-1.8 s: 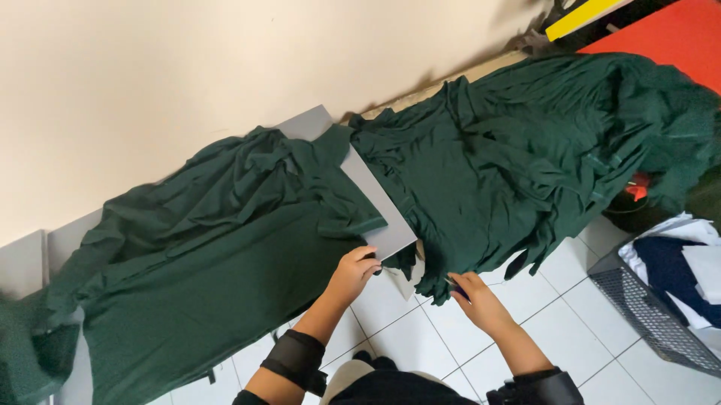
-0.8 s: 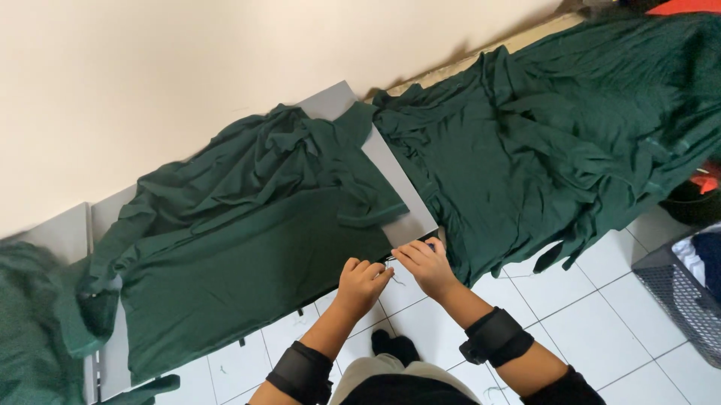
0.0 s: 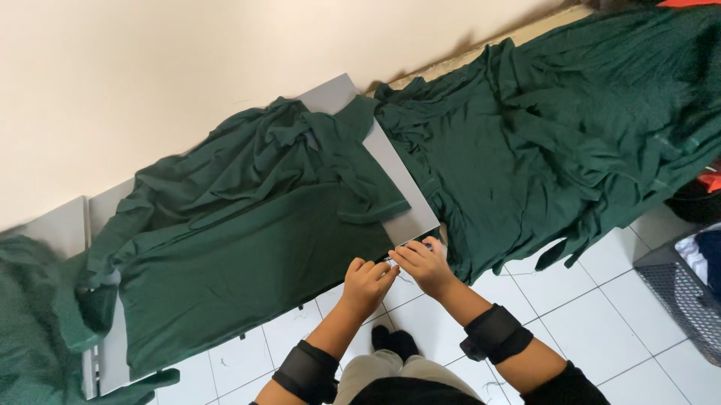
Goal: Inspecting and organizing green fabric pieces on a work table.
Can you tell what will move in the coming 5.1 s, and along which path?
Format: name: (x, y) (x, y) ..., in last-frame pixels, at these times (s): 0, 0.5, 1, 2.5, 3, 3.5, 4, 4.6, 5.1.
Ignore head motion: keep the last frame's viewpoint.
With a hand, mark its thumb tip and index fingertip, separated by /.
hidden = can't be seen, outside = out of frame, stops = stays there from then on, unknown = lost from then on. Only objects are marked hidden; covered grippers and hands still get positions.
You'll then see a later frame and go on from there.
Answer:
left hand: (393, 270)/(395, 269) (387, 278)/(397, 272) (389, 283)/(397, 277) (395, 283)/(398, 281) (393, 284)/(398, 280) (389, 288)/(396, 283) (392, 290)/(397, 284) (394, 286)/(396, 286) (384, 295)/(391, 292)
right hand: (401, 261)/(393, 250) (400, 265)/(394, 257) (401, 263)/(395, 257) (403, 264)/(397, 259) (403, 264)/(395, 259) (403, 266)/(394, 262) (401, 266)/(393, 263) (403, 266)/(394, 263) (415, 264)/(404, 259)

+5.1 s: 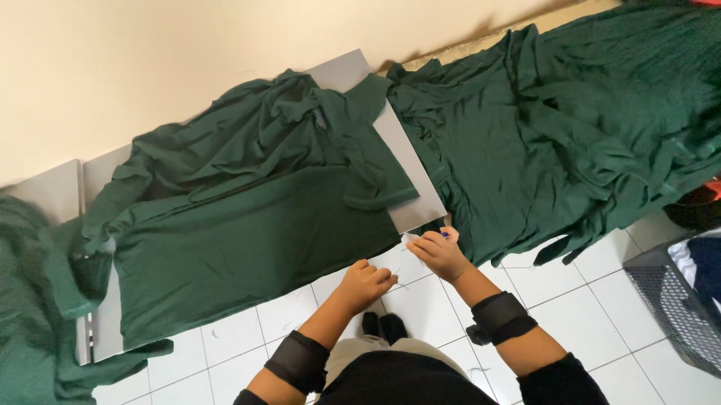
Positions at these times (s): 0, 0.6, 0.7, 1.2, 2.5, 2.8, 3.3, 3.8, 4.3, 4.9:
dark green long-sleeve shirt: (250, 196) (250, 196) (250, 196) (250, 196) (239, 208) (274, 189) (268, 199) (273, 225) (267, 229) (238, 224)
blue thread snips: (439, 235) (432, 194) (421, 174) (380, 83) (331, 88) stops
left hand: (386, 281)/(393, 278) (264, 350)/(258, 351) (248, 355)/(243, 358) (204, 368)/(192, 364) (167, 345)/(153, 351) (131, 334)/(137, 322) (233, 332)/(211, 297) (232, 356)/(235, 351) (245, 394)/(244, 378) (190, 317)/(173, 294)
right hand: (419, 251)/(408, 246) (435, 191)/(432, 177) (430, 175)/(425, 160) (400, 95)/(396, 76) (407, 244)/(386, 222) (411, 228)/(409, 225) (412, 228)/(409, 224) (427, 225)/(422, 221) (402, 234)/(410, 216) (348, 295)/(340, 272)

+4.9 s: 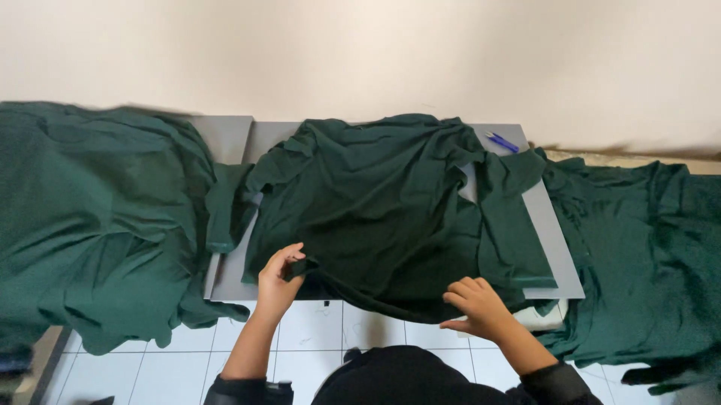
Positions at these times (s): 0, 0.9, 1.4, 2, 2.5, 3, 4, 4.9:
dark green long-sleeve shirt: (377, 214) (380, 203) (381, 193) (381, 197) (383, 204) (382, 215) (382, 237) (387, 251)
left hand: (300, 275)/(301, 248) (295, 282)/(287, 294) (286, 317)/(283, 314) (292, 318)/(277, 320) (376, 301)/(384, 291) (367, 284)/(377, 277) (365, 281)/(375, 265) (376, 301)/(382, 286)
right hand: (445, 322)/(448, 297) (379, 300)/(382, 297) (386, 274)/(385, 272) (421, 260)/(414, 254) (401, 297)/(393, 285) (426, 285)/(418, 279) (408, 286)/(402, 275) (409, 303)/(398, 289)

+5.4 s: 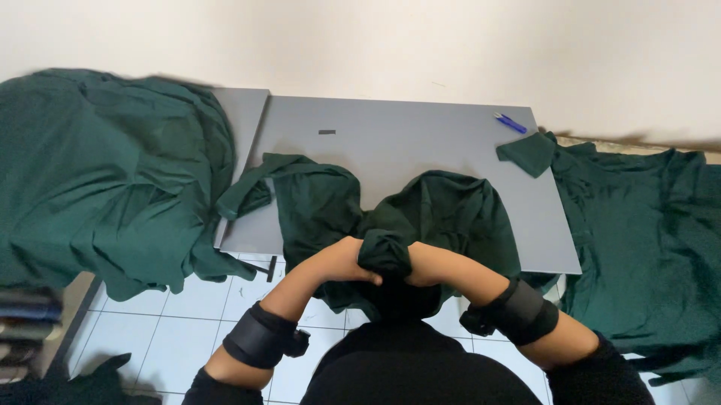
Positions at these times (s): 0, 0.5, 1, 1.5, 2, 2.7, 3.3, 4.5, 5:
dark green long-sleeve shirt: (389, 239) (382, 257) (379, 246) (325, 253) (333, 173) (319, 159) (325, 209) (349, 199) (342, 208)
left hand: (376, 276)/(379, 257) (349, 237)/(367, 212) (351, 268)/(351, 271) (69, 216)/(100, 191) (151, 200)/(111, 149) (162, 228)/(133, 186) (193, 293)/(218, 265) (285, 259)/(292, 268) (313, 189)/(321, 160)
right hand: (399, 281)/(397, 273) (403, 296)/(381, 277) (402, 267)/(382, 240) (513, 203)/(500, 195) (558, 67)/(527, 94) (517, 75)/(535, 81) (412, 221)/(424, 212) (427, 250)/(433, 250) (371, 274)/(387, 269)

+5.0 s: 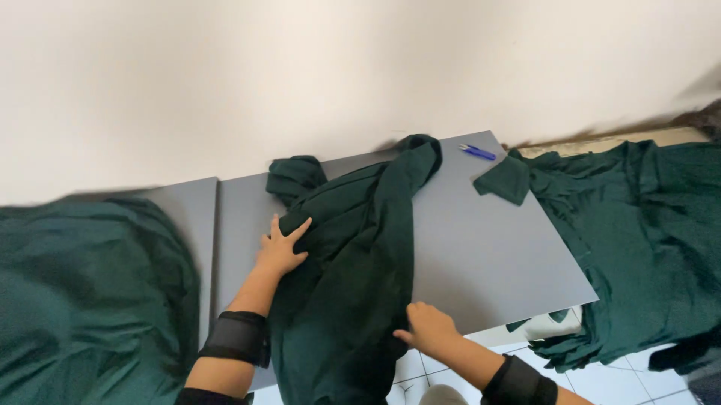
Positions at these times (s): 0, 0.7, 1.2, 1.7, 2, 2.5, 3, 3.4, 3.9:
dark green long-sleeve shirt: (349, 270) (331, 297) (357, 278) (378, 277) (382, 267) (388, 265) (373, 294) (370, 299) (393, 285)
left hand: (306, 254)/(306, 220) (248, 346)/(228, 353) (273, 367)/(264, 369) (337, 276)/(335, 260) (346, 230)/(349, 210) (282, 223)/(295, 212) (325, 320)/(319, 312) (350, 300)/(352, 292) (336, 252)/(330, 247)
right hand: (398, 330)/(412, 317) (439, 277)/(450, 262) (488, 253)/(477, 229) (498, 293)/(469, 286) (496, 304)/(465, 288) (507, 293)/(496, 291) (491, 295)/(480, 293) (463, 280)/(460, 271) (509, 267)/(502, 262)

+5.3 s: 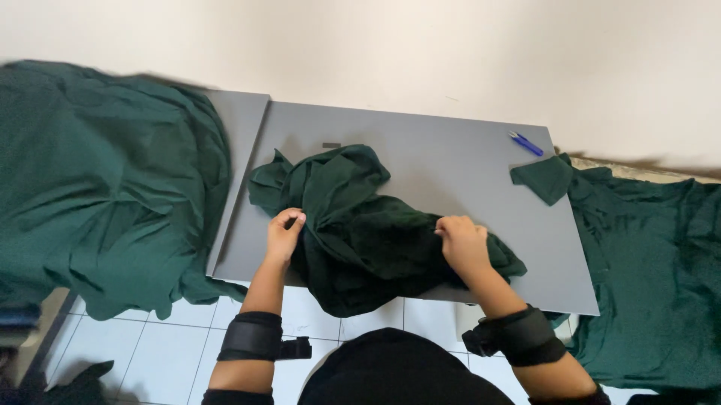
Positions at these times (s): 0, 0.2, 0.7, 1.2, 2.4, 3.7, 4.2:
left hand: (304, 217)/(303, 216) (271, 206)/(269, 206) (279, 234)/(286, 210) (280, 238)/(289, 214) (424, 243)/(422, 241) (373, 261)/(375, 266) (415, 254)/(409, 249)
right hand: (442, 230)/(440, 230) (503, 217)/(500, 212) (457, 249)/(463, 245) (442, 234)/(447, 233) (426, 277)/(431, 279) (442, 241)/(444, 240) (464, 248)/(461, 244)

